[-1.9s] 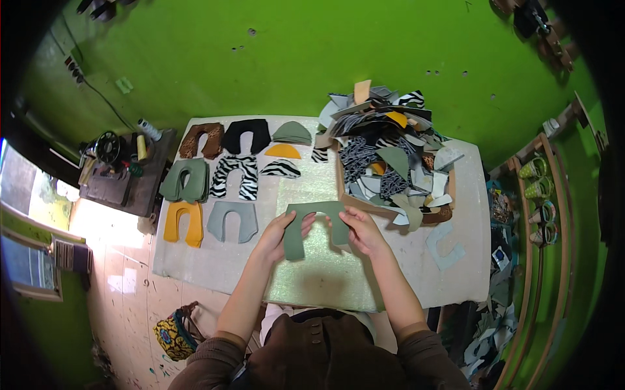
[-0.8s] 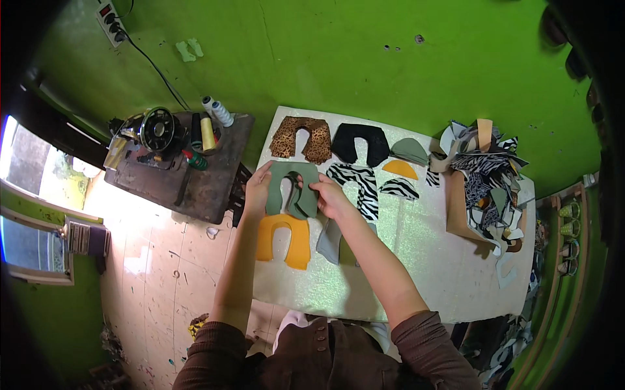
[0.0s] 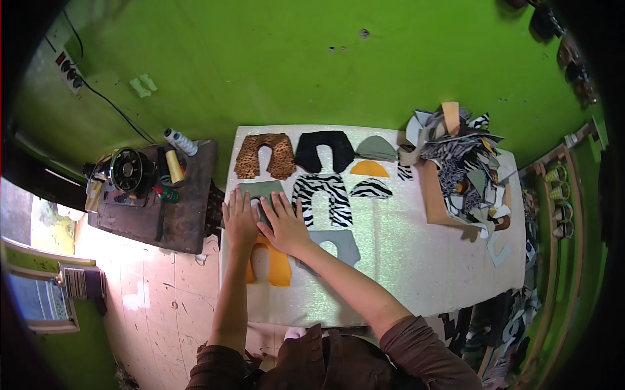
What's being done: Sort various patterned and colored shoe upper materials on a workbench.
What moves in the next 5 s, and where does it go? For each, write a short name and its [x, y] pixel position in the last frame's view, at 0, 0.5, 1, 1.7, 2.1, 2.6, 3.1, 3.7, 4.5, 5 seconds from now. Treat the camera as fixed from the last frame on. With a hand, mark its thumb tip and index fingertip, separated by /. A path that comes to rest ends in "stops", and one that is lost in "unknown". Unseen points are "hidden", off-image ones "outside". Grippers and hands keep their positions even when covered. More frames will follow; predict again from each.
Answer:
green half-moon piece: [478, 181] [478, 181] [478, 180] [463, 199] [449, 194] [442, 194] [446, 210] [437, 198] [374, 147] hidden
green half-moon piece: hidden hidden hidden [468, 219] [468, 219] [474, 199] [465, 214] [440, 196] [374, 145] [376, 147]
left hand: [254, 207]/[246, 191] [394, 230]/[395, 212] [452, 218]/[453, 206] [454, 202]/[441, 183] [436, 195]/[437, 187] [430, 195]/[431, 186] [439, 199]/[448, 202] [426, 196]/[428, 193] [359, 151]/[355, 141] [368, 163]/[367, 147]
right hand: [262, 224]/[267, 198] [402, 233]/[399, 219] [475, 193]/[477, 183] [464, 201]/[458, 196] [457, 208]/[449, 203] [472, 193]/[468, 188] [457, 206]/[452, 201] [437, 207]/[432, 201] [386, 150]/[386, 148] [372, 163]/[374, 144]

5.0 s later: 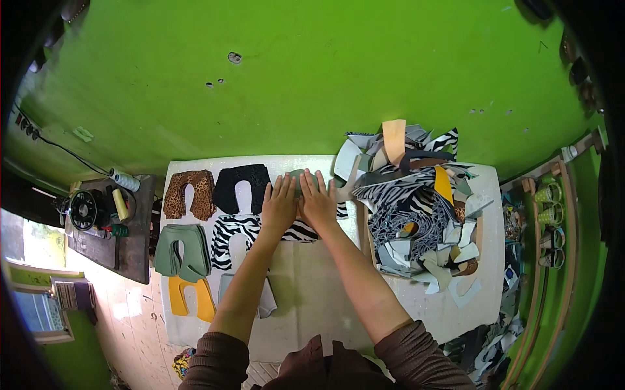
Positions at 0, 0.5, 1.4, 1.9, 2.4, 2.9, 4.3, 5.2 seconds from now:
zebra-print half-moon piece: hidden hidden [414, 259] [397, 252] [398, 250] [398, 255] [359, 262] [294, 227]
left hand: [295, 196]/[293, 178] [340, 254]/[343, 237] [389, 259]/[391, 248] [389, 251]/[389, 247] [383, 255]/[385, 250] [374, 250]/[382, 253] [356, 262]/[365, 261] [279, 231]/[277, 224]
right hand: [301, 195]/[303, 173] [344, 255]/[347, 234] [418, 257]/[418, 252] [410, 266]/[407, 257] [409, 244]/[409, 239] [408, 248]/[407, 243] [370, 257]/[370, 246] [307, 226]/[309, 215]

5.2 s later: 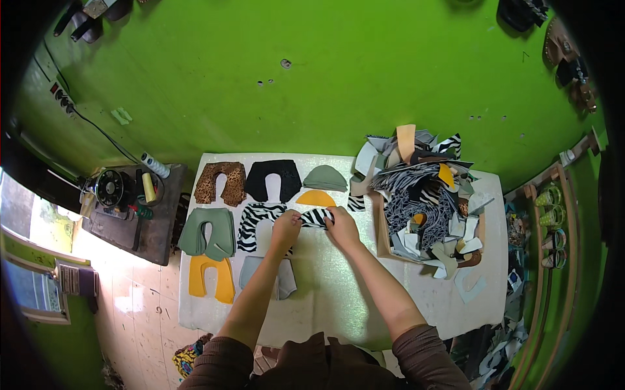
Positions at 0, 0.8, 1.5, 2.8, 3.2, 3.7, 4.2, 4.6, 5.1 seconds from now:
green U-shaped shoe upper: hidden hidden hidden [432, 238] [425, 238] [395, 240] [397, 240] [406, 238] [405, 244]
green half-moon piece: hidden hidden hidden [449, 236] [434, 261] [430, 223] [454, 189] [448, 206] [452, 207]
left hand: [300, 222]/[299, 216] [347, 253]/[347, 234] [414, 262]/[413, 253] [428, 242]/[421, 242] [413, 238]/[410, 238] [395, 223]/[395, 209] [396, 226]/[396, 209] [406, 234]/[406, 233] [388, 236]/[389, 244]
right hand: [326, 218]/[328, 209] [355, 259]/[352, 249] [427, 249]/[433, 248] [451, 245]/[445, 223] [431, 244]/[428, 235] [437, 226]/[437, 221] [461, 198]/[458, 191] [446, 219]/[451, 197] [414, 254]/[407, 249]

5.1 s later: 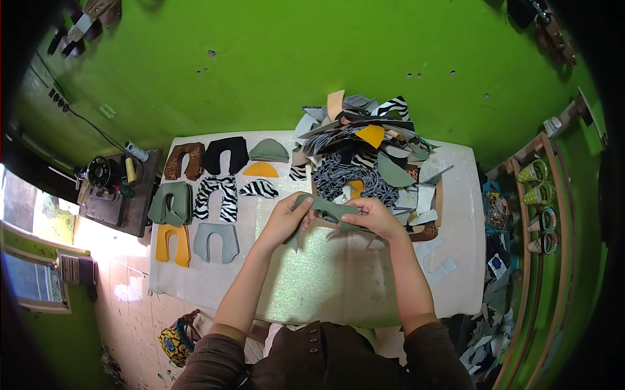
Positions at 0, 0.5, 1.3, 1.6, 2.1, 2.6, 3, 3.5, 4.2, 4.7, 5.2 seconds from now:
green U-shaped shoe upper: [328, 208] [291, 203] [183, 212] [173, 193] stops
green half-moon piece: [394, 173] [394, 173] [394, 173] [394, 173] [394, 173] [394, 173] [394, 173] [394, 173] [386, 172] [368, 197] [343, 182]
left hand: [311, 199]/[314, 208] [264, 222]/[279, 208] [171, 221]/[178, 219] [162, 202]/[168, 202] [167, 197]/[161, 185] [177, 207]/[172, 192] [217, 218]/[212, 201] [305, 222]/[303, 201] [360, 209]/[346, 183] [343, 199]/[348, 194] [336, 193]/[342, 189]
right hand: [343, 220]/[338, 215] [317, 210]/[309, 199] [200, 225]/[200, 211] [186, 209]/[187, 196] [189, 199]/[188, 181] [182, 224]/[186, 199] [225, 221]/[229, 199] [309, 225]/[310, 219] [386, 177]/[395, 172] [359, 197]/[361, 189] [370, 193]/[368, 189]

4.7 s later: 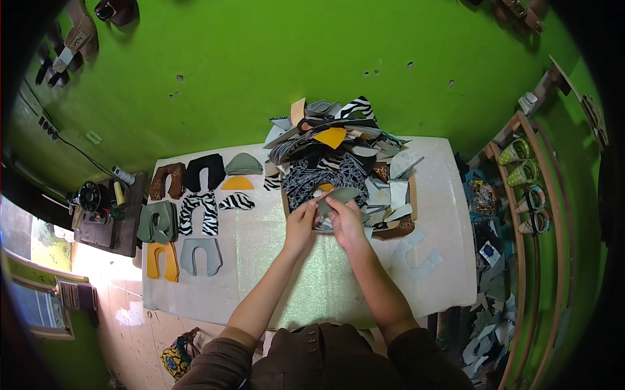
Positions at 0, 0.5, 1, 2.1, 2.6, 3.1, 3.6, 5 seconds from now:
green half-moon piece: [338, 198] [313, 186] [313, 193] [312, 202] [305, 200] [308, 205] [314, 206] [243, 195]
green half-moon piece: hidden hidden hidden hidden hidden hidden [361, 221] [243, 193]
left hand: [314, 203]/[321, 197] [308, 197]/[314, 193] [302, 198]/[310, 190] [296, 206]/[315, 207] [288, 205]/[299, 201] [295, 209]/[304, 204] [298, 210]/[308, 206] [234, 198]/[238, 201]
right hand: [330, 199]/[332, 191] [341, 193]/[339, 191] [362, 218]/[367, 213] [309, 236]/[310, 204] [349, 210]/[350, 196] [352, 221]/[361, 220] [369, 213]/[366, 212] [259, 194]/[261, 187]

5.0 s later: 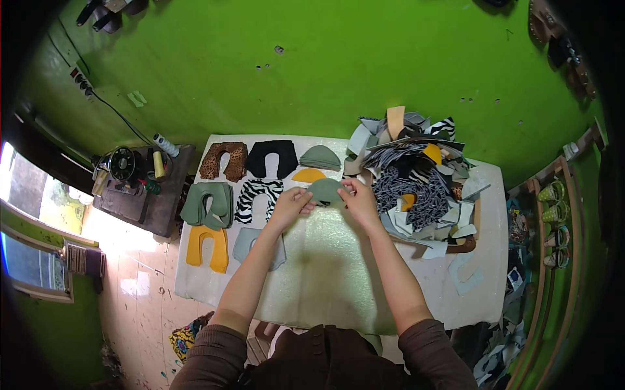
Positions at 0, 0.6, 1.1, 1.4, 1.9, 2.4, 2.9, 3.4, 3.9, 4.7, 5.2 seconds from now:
green half-moon piece: [325, 192] [318, 154] [319, 158] hidden hidden hidden hidden hidden hidden hidden hidden
green half-moon piece: [325, 189] [317, 150] [318, 154] stops
stack of black-and-gray patterned uppers: [410, 189] [410, 189] [410, 189] [410, 189] [410, 189] [410, 189] [410, 187] [406, 184] [408, 190] [453, 182] [434, 196]
left hand: [312, 193]/[314, 197] [306, 156]/[302, 156] [308, 164]/[308, 154] [314, 176]/[319, 159] [321, 205]/[327, 187] [361, 214]/[367, 203] [396, 214]/[399, 204] [398, 210]/[399, 202] [402, 213]/[403, 205] [430, 199]/[419, 172] [413, 210]/[415, 205]
right hand: [340, 193]/[341, 186] [331, 154]/[330, 151] [330, 165]/[331, 155] [319, 175]/[324, 158] [334, 209]/[329, 198] [396, 224]/[392, 218] [433, 201]/[442, 195] [419, 197]/[434, 189] [419, 200]/[436, 191] [472, 211]/[487, 192] [450, 223]/[454, 196]

